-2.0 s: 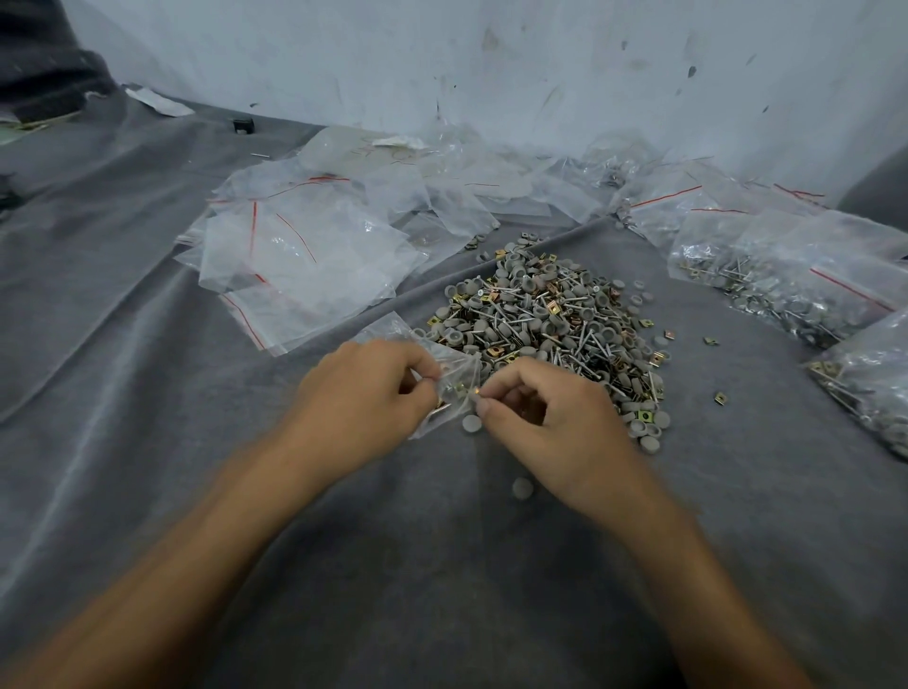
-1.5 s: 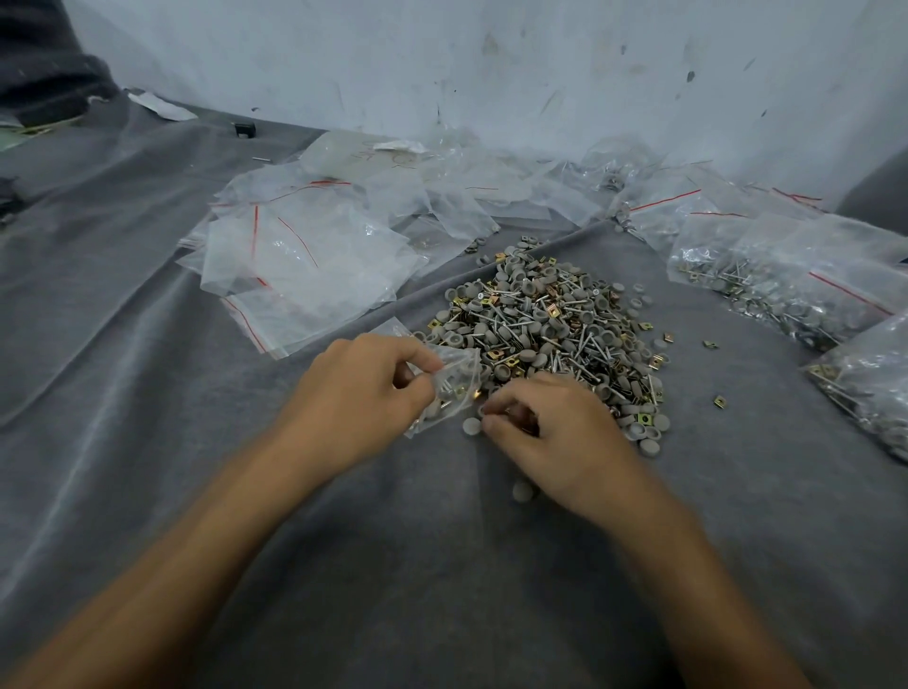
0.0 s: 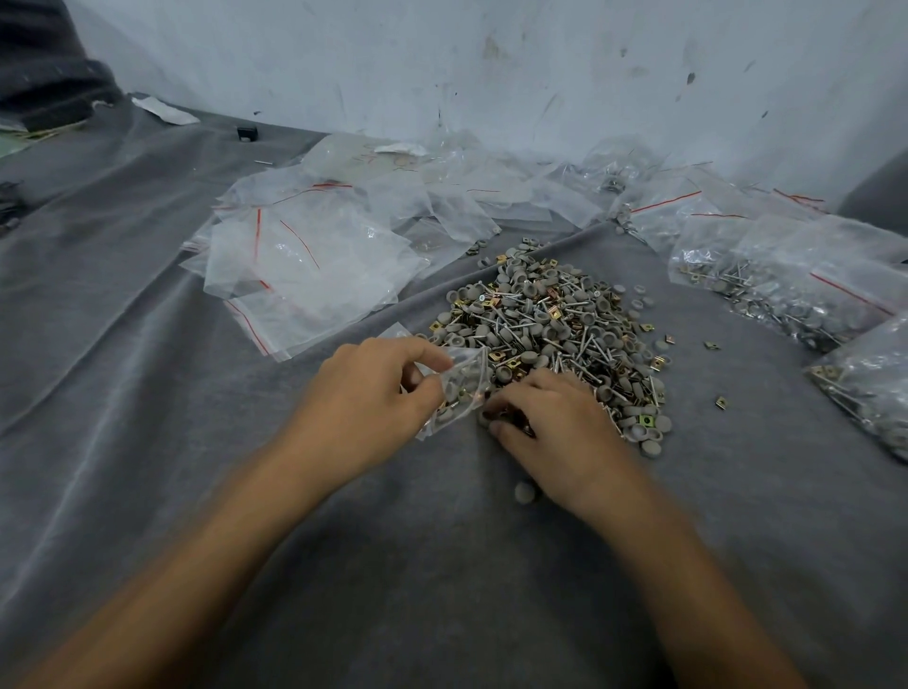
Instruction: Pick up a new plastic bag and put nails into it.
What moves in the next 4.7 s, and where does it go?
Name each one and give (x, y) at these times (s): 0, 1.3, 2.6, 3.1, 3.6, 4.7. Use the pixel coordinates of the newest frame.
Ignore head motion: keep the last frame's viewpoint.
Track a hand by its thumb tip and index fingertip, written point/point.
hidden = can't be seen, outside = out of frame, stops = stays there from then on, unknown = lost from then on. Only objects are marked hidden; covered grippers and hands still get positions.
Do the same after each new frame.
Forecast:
clear zip bag with nails and caps: (445, 381) (449, 381) (454, 385) (453, 384) (453, 384) (495, 387)
left hand: (437, 370)/(456, 363) (440, 371)/(457, 362) (446, 374)/(461, 366) (443, 373)/(459, 364) (442, 372)/(458, 364) (524, 459)/(486, 378)
right hand: (488, 416)/(481, 400) (510, 393)/(502, 397) (495, 419)/(507, 415) (518, 385)/(511, 379) (505, 390)/(497, 383) (539, 346)/(523, 331)

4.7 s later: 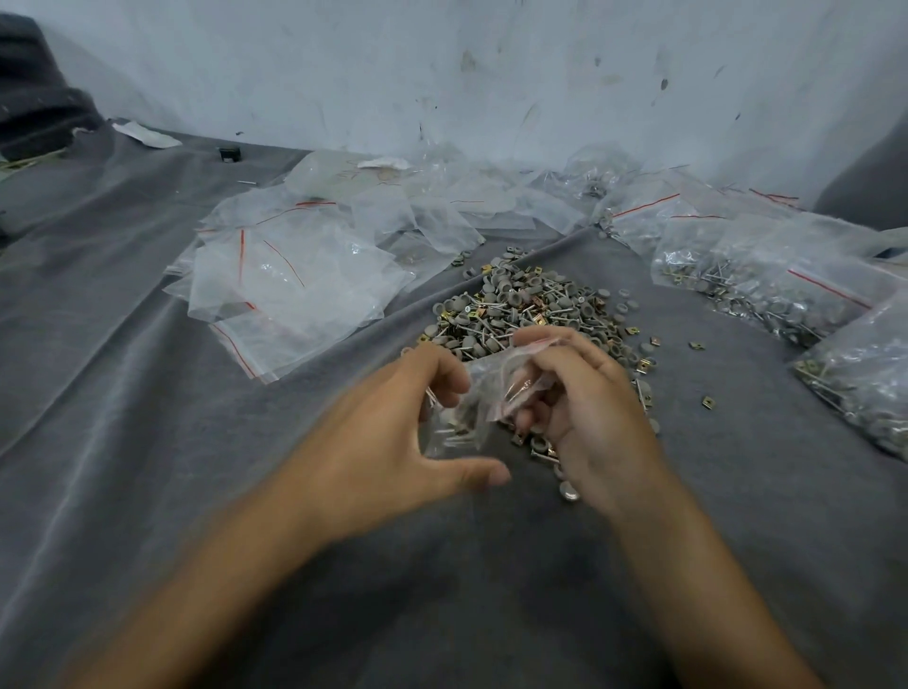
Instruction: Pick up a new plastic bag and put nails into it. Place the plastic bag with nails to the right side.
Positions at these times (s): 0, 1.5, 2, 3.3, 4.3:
clear zip bag with nails and caps: (480, 401) (477, 450) (485, 415) (640, 342) hidden
left hand: (509, 472)/(469, 392) (490, 387)/(486, 388) (457, 359)/(455, 364) (395, 333)/(397, 335) (329, 335)/(323, 311)
right hand: (523, 356)/(506, 343) (495, 392)/(505, 392) (559, 369)/(555, 375) (652, 331)/(643, 338) (550, 367)/(538, 352)

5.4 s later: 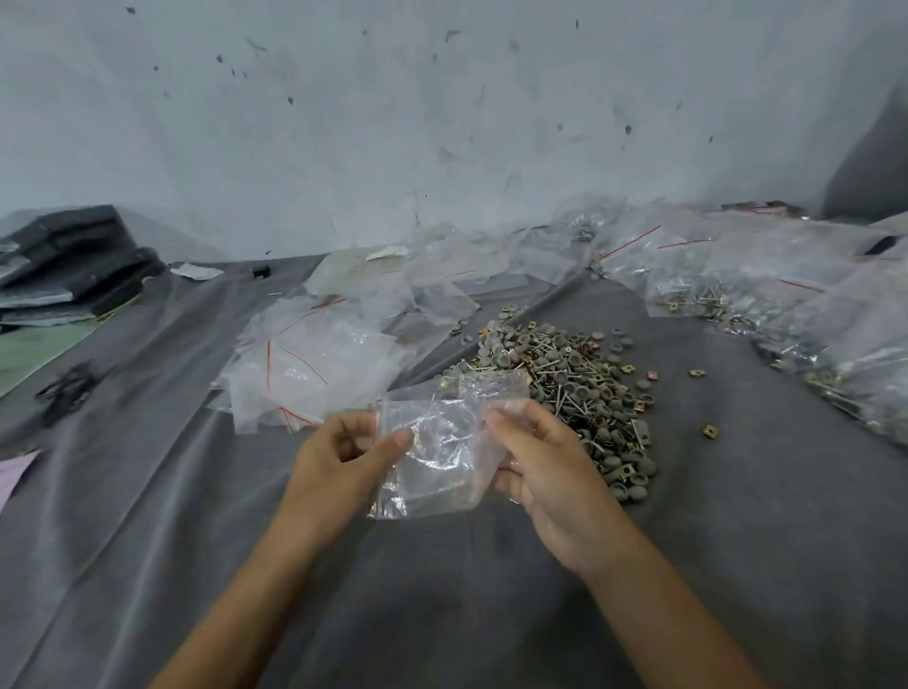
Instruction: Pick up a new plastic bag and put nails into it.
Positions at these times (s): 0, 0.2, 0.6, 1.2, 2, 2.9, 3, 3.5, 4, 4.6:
clear zip bag with red seal: (437, 449) (418, 444) (350, 441) (471, 389) (449, 413) (417, 440) (417, 434) (400, 440) (404, 444) (420, 453)
empty clear zip bag: (443, 443) (427, 438) (437, 433) (419, 459) (332, 469) stops
left hand: (414, 427)/(388, 422) (368, 435)/(367, 433) (350, 403)/(326, 423) (428, 478)/(435, 439) (475, 444)/(472, 445) (421, 451)/(439, 422) (435, 468)/(459, 432) (386, 444)/(411, 423) (422, 454)/(439, 425) (423, 458)/(440, 424)
right hand: (486, 415)/(474, 422) (480, 409)/(464, 420) (452, 427)/(465, 395) (514, 385)/(492, 393) (475, 437)/(470, 401) (459, 458)/(458, 425) (441, 471)/(443, 436) (507, 440)/(484, 411) (532, 430)/(527, 428) (487, 453)/(475, 443)

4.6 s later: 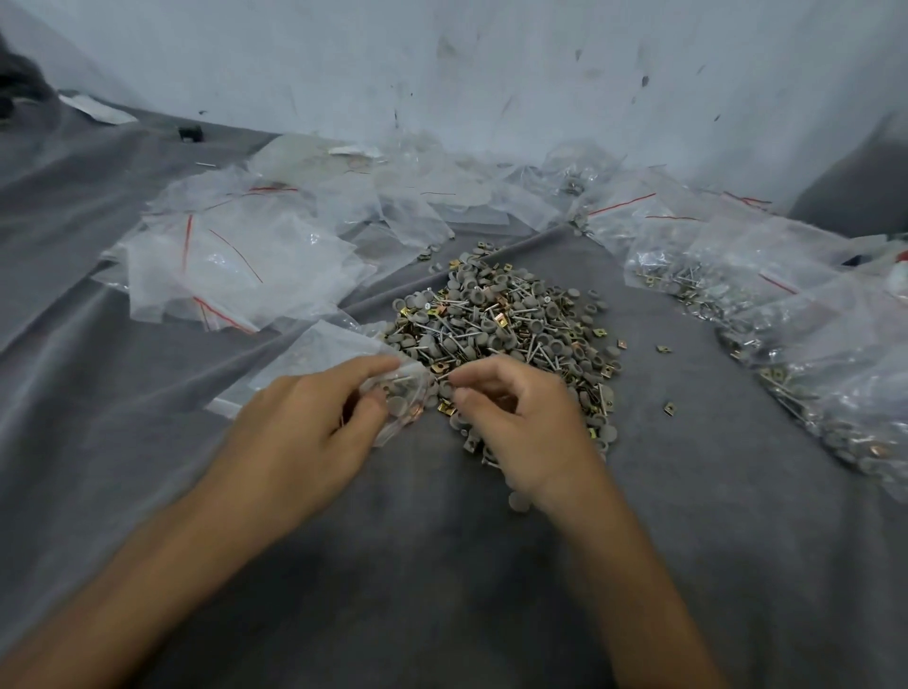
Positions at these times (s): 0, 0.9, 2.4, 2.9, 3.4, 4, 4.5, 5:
clear zip bag with red seal: (372, 381) (376, 385) (387, 386) (383, 380) (380, 377) (383, 379) (389, 382) (392, 385)
left hand: (380, 387)/(404, 351) (387, 385)/(411, 360) (371, 373)/(411, 358) (373, 369)/(409, 351) (364, 363)/(407, 338) (367, 366)/(407, 344) (374, 371)/(405, 353) (379, 376)/(415, 361)
right hand: (451, 393)/(441, 380) (447, 408)/(438, 401) (455, 408)/(460, 402) (411, 390)/(409, 392) (424, 394)/(421, 358) (476, 380)/(465, 359) (432, 390)/(408, 371) (427, 388)/(428, 380)

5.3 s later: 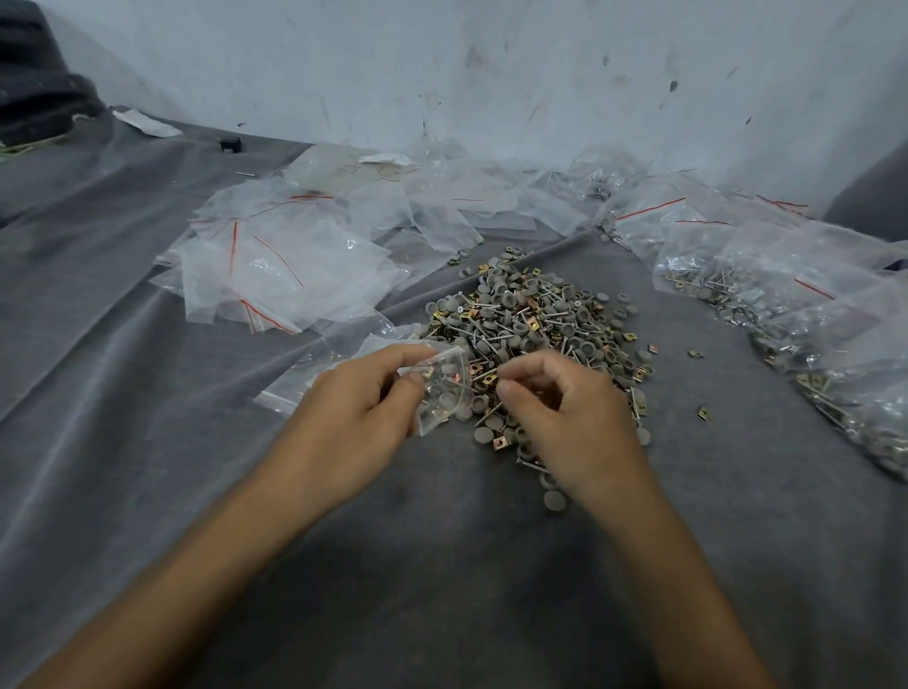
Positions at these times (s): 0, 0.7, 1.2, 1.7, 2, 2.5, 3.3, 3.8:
clear zip bag with red seal: (431, 381) (430, 380) (430, 379) (432, 381) (430, 394) (411, 400) (394, 380) (339, 313)
left hand: (415, 372)/(447, 354) (415, 368)/(455, 354) (416, 368)/(450, 353) (414, 370)/(451, 354) (431, 378)/(464, 367) (339, 361)/(357, 361) (464, 417)/(459, 371) (318, 268)/(344, 254)
right hand: (499, 383)/(496, 375) (467, 431)/(468, 412) (466, 430)/(459, 415) (490, 413)/(485, 415) (464, 404)/(444, 377) (489, 438)/(471, 434) (498, 461)/(495, 459) (517, 417)/(507, 423)

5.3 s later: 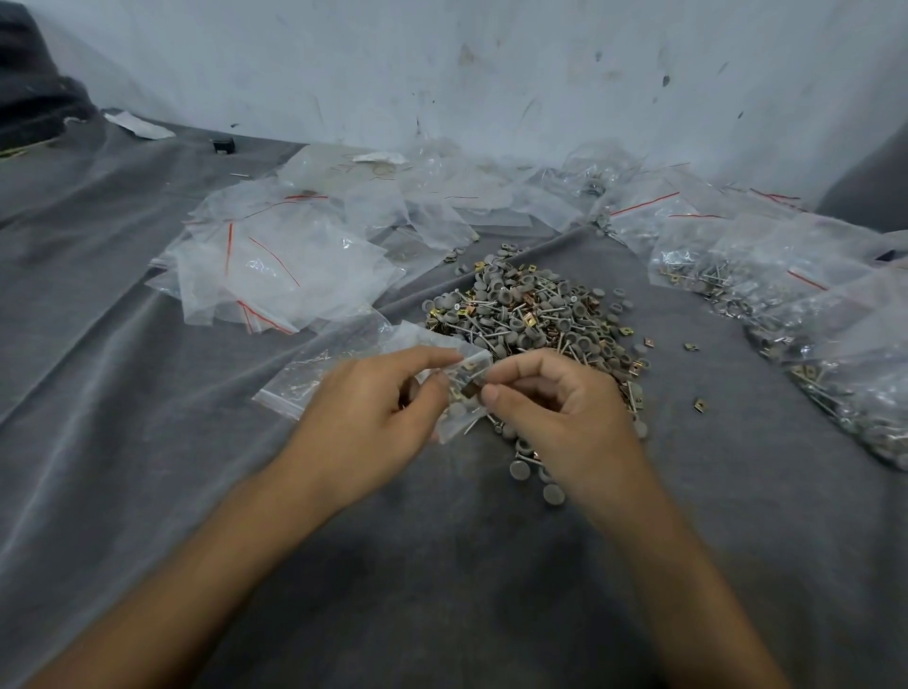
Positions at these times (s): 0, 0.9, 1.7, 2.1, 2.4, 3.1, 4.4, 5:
right hand: (483, 392)/(486, 380) (527, 454)/(537, 453) (515, 399)/(502, 374) (480, 397)/(470, 382) (472, 398)/(471, 382) (540, 463)/(541, 445) (486, 392)/(467, 377) (560, 431)/(575, 440)

